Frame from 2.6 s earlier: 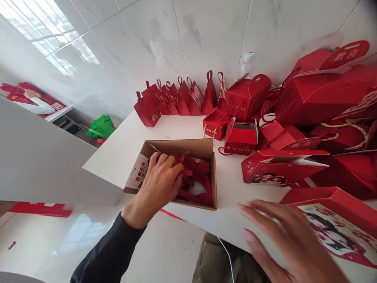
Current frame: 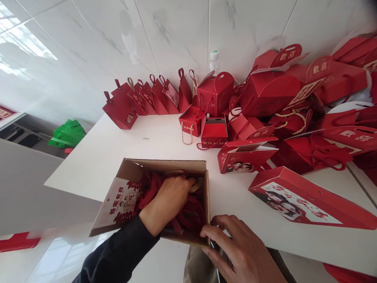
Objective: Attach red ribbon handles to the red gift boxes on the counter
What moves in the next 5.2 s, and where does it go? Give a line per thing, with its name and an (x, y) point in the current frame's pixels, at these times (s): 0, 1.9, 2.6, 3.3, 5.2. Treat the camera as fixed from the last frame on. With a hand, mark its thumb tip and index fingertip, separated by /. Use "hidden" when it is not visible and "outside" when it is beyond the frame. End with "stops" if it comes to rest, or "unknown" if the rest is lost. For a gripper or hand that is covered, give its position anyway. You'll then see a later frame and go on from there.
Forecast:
open cardboard box of ribbons: (160, 201) (159, 197) (192, 155) stops
red ribbon handle with gold fastener: hidden hidden (203, 209) (206, 219) (285, 239)
right hand: (213, 241)/(202, 234) (193, 238)/(196, 227) (231, 237)/(221, 209) (211, 222)/(203, 222) (270, 240)/(265, 240)

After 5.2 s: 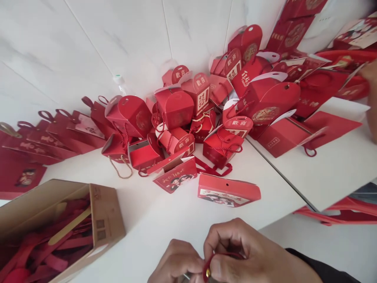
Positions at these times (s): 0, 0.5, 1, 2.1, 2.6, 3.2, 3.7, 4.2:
red ribbon handle with gold fastener: (221, 259) (229, 264) (268, 252) (264, 216) (270, 227) (264, 217) (260, 210) (244, 204)
flat red gift box with couple picture: (227, 191) (227, 191) (227, 191) (225, 198) (222, 208) (223, 204) (221, 203) (222, 200)
right hand: (206, 279)/(208, 275) (213, 282)/(216, 276) (240, 259)/(246, 263) (248, 211)/(244, 213) (241, 217)/(242, 220) (243, 217)/(243, 218) (240, 210)/(239, 213) (235, 202)/(230, 205)

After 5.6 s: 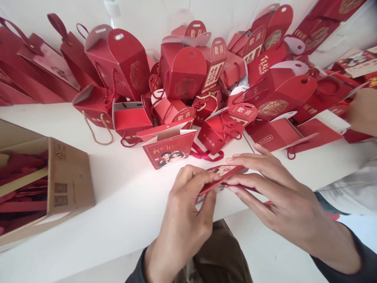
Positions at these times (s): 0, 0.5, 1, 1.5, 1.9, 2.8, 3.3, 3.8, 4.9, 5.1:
red ribbon handle with gold fastener: (246, 188) (257, 187) (285, 183) (237, 180) (247, 174) (250, 190) (252, 190) (252, 196) (248, 191) (249, 192)
flat red gift box with couple picture: (219, 179) (217, 182) (226, 186) (225, 190) (225, 191) (218, 188) (220, 189) (219, 191) stops
left hand: (213, 186)/(223, 180) (216, 188)/(224, 182) (224, 194)/(228, 193) (223, 199)/(228, 197) (223, 199)/(225, 201) (221, 199)/(231, 195) (219, 200)/(227, 195) (219, 201)/(228, 200) (223, 201)/(228, 198) (223, 200)/(226, 196)
right hand: (237, 182)/(229, 183) (236, 179)/(234, 184) (260, 179)/(252, 180) (228, 169)/(215, 163) (245, 166)/(216, 162) (233, 180)/(228, 183) (237, 179)/(228, 182) (232, 191)/(226, 188) (227, 193)/(218, 188) (232, 199)/(219, 189)

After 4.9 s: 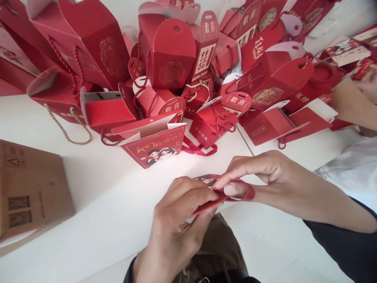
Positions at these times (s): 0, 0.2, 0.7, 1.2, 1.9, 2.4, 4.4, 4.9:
red ribbon handle with gold fastener: (245, 192) (247, 193) (243, 189) (243, 202) (231, 211) (232, 209) hidden hidden
flat red gift box with couple picture: (212, 193) (211, 193) (209, 192) (203, 197) (209, 195) (208, 192) hidden hidden
left hand: (218, 202)/(223, 199) (218, 201)/(221, 197) (212, 200)/(218, 195) (210, 201)/(210, 192) (207, 201)/(211, 198) (209, 201)/(214, 190) unknown
right hand: (223, 195)/(212, 190) (228, 202)/(213, 191) (225, 196)/(212, 192) (227, 208)/(209, 204) (231, 215)/(209, 193) (227, 211)/(211, 192) unknown

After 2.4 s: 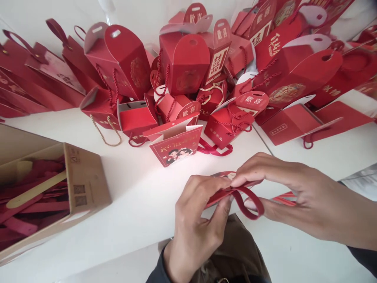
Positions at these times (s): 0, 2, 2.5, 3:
red ribbon handle with gold fastener: (249, 203) hidden hidden (252, 184)
flat red gift box with couple picture: (225, 187) hidden hidden (221, 203)

